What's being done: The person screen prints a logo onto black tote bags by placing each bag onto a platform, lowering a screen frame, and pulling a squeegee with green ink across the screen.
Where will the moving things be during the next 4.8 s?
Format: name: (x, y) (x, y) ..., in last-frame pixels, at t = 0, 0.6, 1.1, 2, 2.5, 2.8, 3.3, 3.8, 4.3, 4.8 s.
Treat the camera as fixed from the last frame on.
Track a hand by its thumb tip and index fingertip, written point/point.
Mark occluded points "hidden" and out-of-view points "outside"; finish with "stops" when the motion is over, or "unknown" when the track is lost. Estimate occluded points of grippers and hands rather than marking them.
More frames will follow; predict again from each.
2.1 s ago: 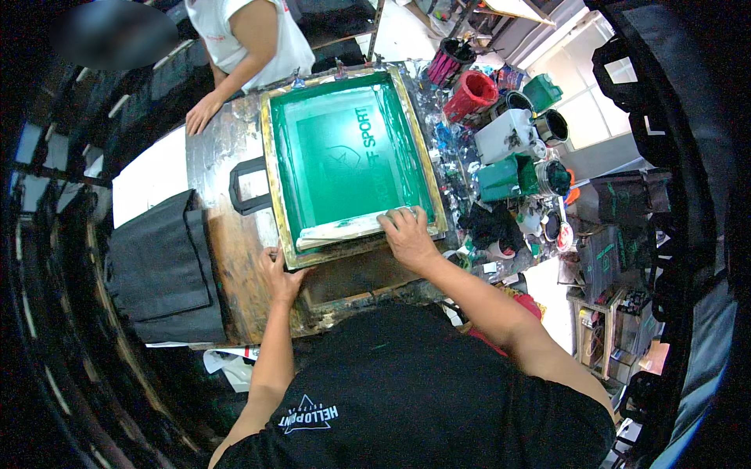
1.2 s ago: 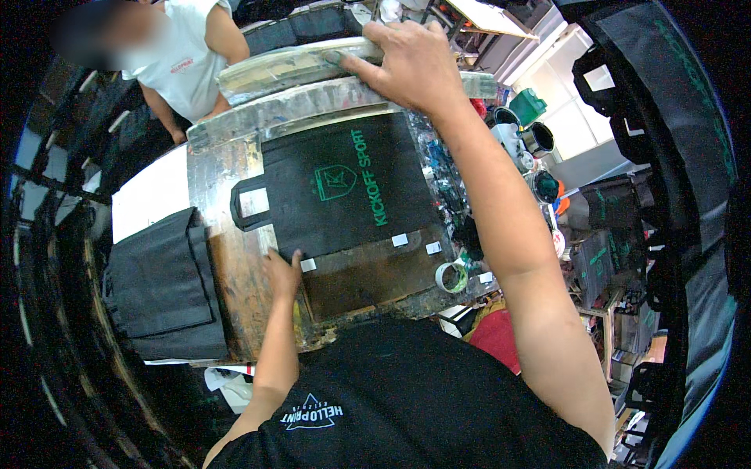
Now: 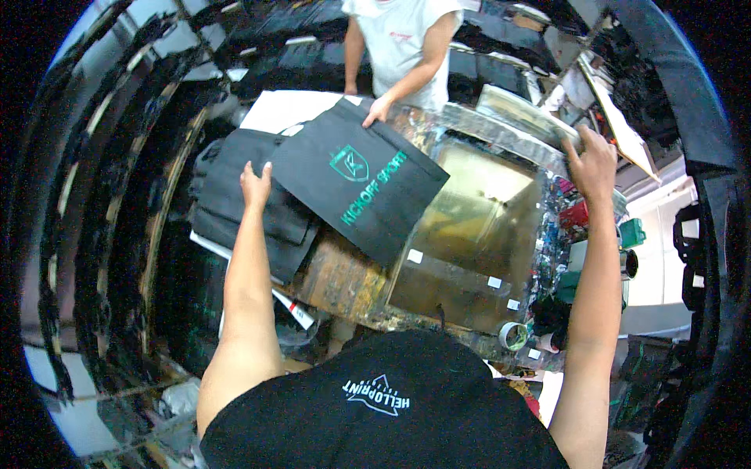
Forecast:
wooden screen printing frame with green ink: (516, 138) (519, 144) (515, 147) (537, 142) (528, 139) (505, 192) (480, 211) (477, 216) (466, 227) (484, 213)
wooden squeegee: (530, 115) (538, 118) (530, 122) (534, 111) (525, 112) (515, 158) (478, 228) (477, 209) (480, 154) (483, 157)
black tote bag: (244, 188) (269, 186) (266, 173) (455, 218) (460, 222) (397, 179) stops
left hand: (271, 167)/(255, 161) (301, 230)/(282, 212) (287, 191)/(285, 191) (486, 305)/(496, 265) (490, 307)/(496, 268) (389, 179)/(434, 169) (381, 234)/(401, 246) (383, 243)/(398, 254) (382, 247)/(396, 272) (484, 158)/(473, 130)
right hand: (563, 141)/(579, 129) (570, 139)/(583, 128) (559, 141)/(575, 135) (563, 109)/(577, 123) (559, 111)/(574, 113) (540, 179)/(559, 159) (505, 252)/(511, 225) (503, 228)/(506, 206) (503, 167)/(504, 145) (506, 170)/(505, 153)

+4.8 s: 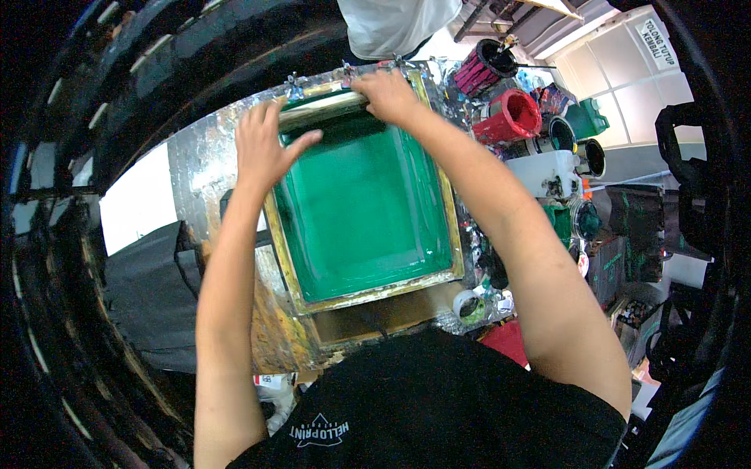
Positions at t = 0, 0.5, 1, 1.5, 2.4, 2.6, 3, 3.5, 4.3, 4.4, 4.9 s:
wooden screen printing frame with green ink: (361, 193) (361, 193) (361, 193) (361, 193) (356, 207) (341, 204) (339, 128) (332, 88) (328, 117) (343, 109) (339, 122)
wooden squeegee: (329, 109) (336, 122) (361, 229) (369, 254) (369, 279) (361, 244) (296, 107) (258, 76) (309, 95) (328, 81) (329, 98)
black tote bag: (242, 219) (242, 219) (242, 219) (242, 219) (242, 219) (242, 219) (242, 219) (345, 214) (137, 418) stops
black tote bag: (153, 291) (153, 291) (153, 291) (153, 291) (153, 291) (153, 291) (153, 291) (153, 291) (155, 312) (159, 301) (148, 296)
left hand: (317, 133)/(282, 103) (329, 139)/(291, 136) (355, 247)/(321, 241) (360, 271)/(333, 241) (315, 306)/(277, 278) (283, 297)/(237, 264) (285, 254)/(237, 244) (264, 249)/(262, 245) (213, 326)/(186, 320) (213, 318)/(188, 312) (174, 321)/(172, 315)
right hand: (369, 107)/(356, 87) (373, 123)/(371, 110) (404, 225)/(400, 213) (402, 254)/(403, 229) (415, 284)/(398, 268) (412, 256)/(422, 220) (366, 106)/(406, 51) (307, 14)/(428, 28) (387, 94)/(424, 44) (416, 85)/(449, 39) (409, 103)/(442, 56)

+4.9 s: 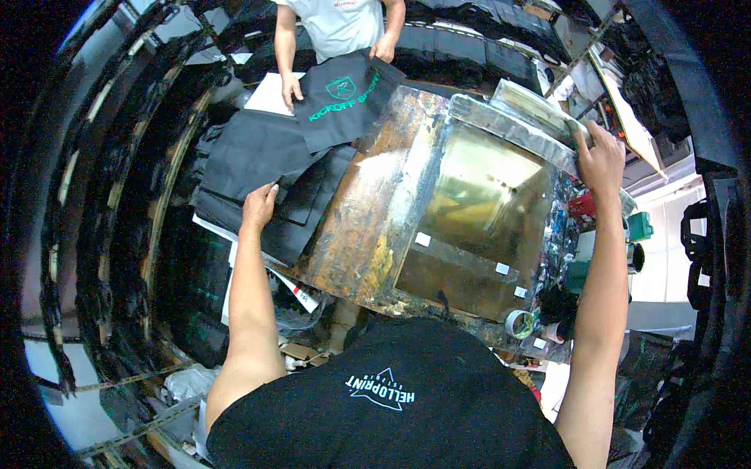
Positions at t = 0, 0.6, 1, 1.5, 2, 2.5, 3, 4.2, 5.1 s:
wooden screen printing frame with green ink: (522, 135) (530, 125) (563, 131) (559, 126) (502, 194) (493, 194) (480, 203) (491, 194) (491, 194)
wooden squeegee: (542, 113) (540, 98) (549, 95) (551, 94) (489, 212) (473, 228) (488, 136) (492, 157) (474, 240)
black tote bag: (258, 158) (410, 179) (481, 194) (485, 205) (403, 158) stops
left hand: (276, 186)/(273, 184) (449, 250)/(441, 219) (487, 282)/(495, 241) (497, 289)/(499, 247) (393, 213)/(415, 225) (393, 224)/(408, 236) (391, 227)/(403, 248) (481, 161)/(465, 145) (461, 248)/(454, 215)
right hand: (575, 129)/(588, 123) (573, 116)/(587, 112) (574, 93)/(588, 120) (574, 92)/(590, 114) (515, 233)/(523, 207) (499, 245)/(501, 221) (507, 152)/(509, 131) (510, 175)/(513, 167) (493, 260)/(500, 242)

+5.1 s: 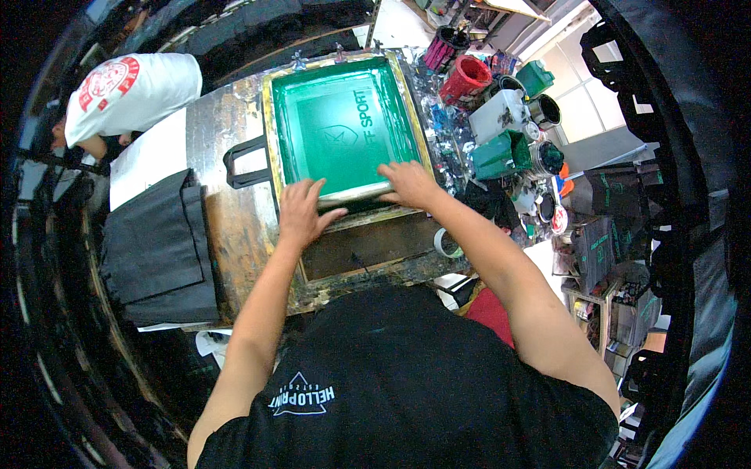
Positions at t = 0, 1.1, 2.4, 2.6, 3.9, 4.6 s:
wooden screen printing frame with green ink: (344, 138) (341, 89) (325, 48) (331, 50) (333, 58) (331, 39)
wooden squeegee: (352, 193) (312, 59) (320, 19) (331, 13) (320, 26) (298, 6)
black tote bag: (153, 238) (153, 238) (146, 266) (151, 262) (300, 149) (325, 148)
left hand: (341, 211)/(315, 184) (269, 152)/(230, 142) (208, 280)/(183, 270) (201, 268)/(180, 262) (357, 232)/(339, 194) unknown
right hand: (385, 198)/(382, 177) (354, 52)/(382, 32) (372, 10)/outside (378, 7)/outside (362, 22)/(389, 10) outside

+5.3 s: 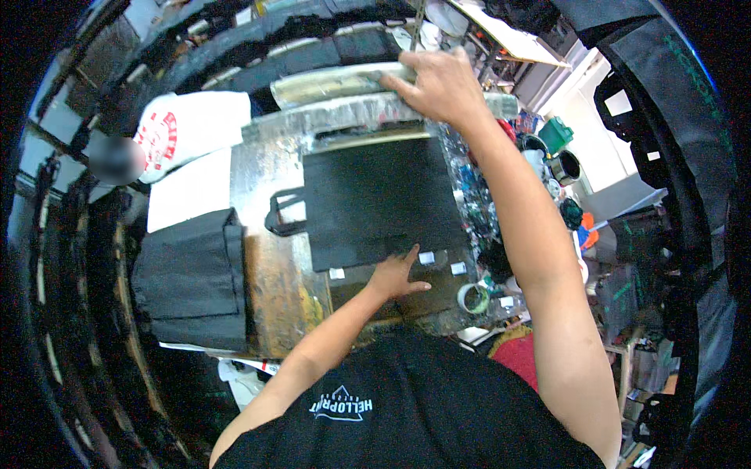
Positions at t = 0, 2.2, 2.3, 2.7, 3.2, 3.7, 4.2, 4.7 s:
wooden screen printing frame with green ink: (370, 111) (382, 198) (382, 197) (382, 205) (379, 209) (378, 198) stops
wooden squeegee: (352, 82) (385, 207) (384, 200) (359, 142) (357, 123) (361, 129) (368, 134) (377, 215)
black tote bag: (381, 202) (282, 206) stops
left hand: (431, 287)/(411, 247) (296, 273)/(328, 272) (297, 273)/(328, 271) (291, 283)/(324, 282) (294, 274)/(333, 289) (356, 174)/(343, 161) (362, 141)/(337, 136) (357, 230)/(344, 215)
right hand: (382, 81)/(408, 71) (418, 210)/(408, 190) (418, 201)/(406, 181) (389, 139)/(375, 119) (388, 123)/(378, 106) (392, 129)/(383, 116) (396, 142)/(395, 130) (409, 222)/(404, 208)

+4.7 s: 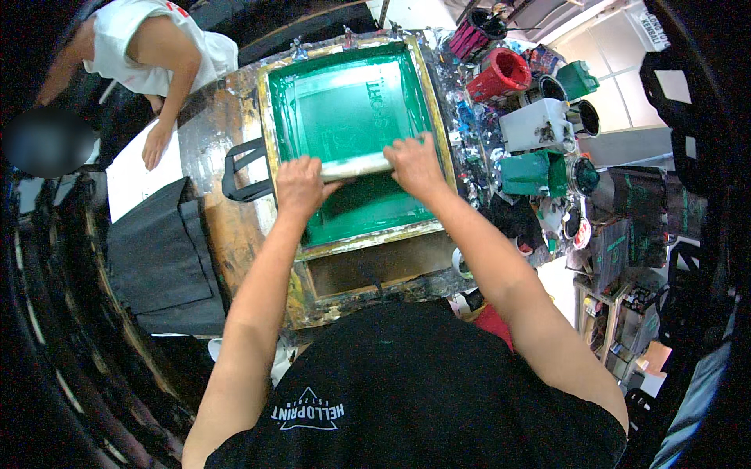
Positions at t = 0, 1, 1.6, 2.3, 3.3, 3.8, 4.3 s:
wooden screen printing frame with green ink: (354, 143) (354, 143) (363, 142) (354, 54) (339, 53) (348, 35) (346, 33)
wooden squeegee: (356, 166) (365, 231) (355, 217) (320, 14) (302, 29) (315, 8) (307, 6)
black tote bag: (246, 170) (246, 170) (246, 170) (358, 151) (114, 371) stops
black tote bag: (161, 249) (161, 249) (161, 249) (161, 249) (161, 249) (159, 268) (147, 263)
left hand: (333, 187)/(316, 173) (323, 260)/(285, 233) (303, 253)/(276, 228) (308, 220)/(274, 211) (174, 268)/(156, 263) (202, 277)/(187, 270) (174, 283)/(168, 273)
right hand: (395, 172)/(388, 156) (400, 239)/(390, 223) (398, 223)/(393, 198) (314, 4)/outside (372, 15)/outside (376, 2)/outside outside

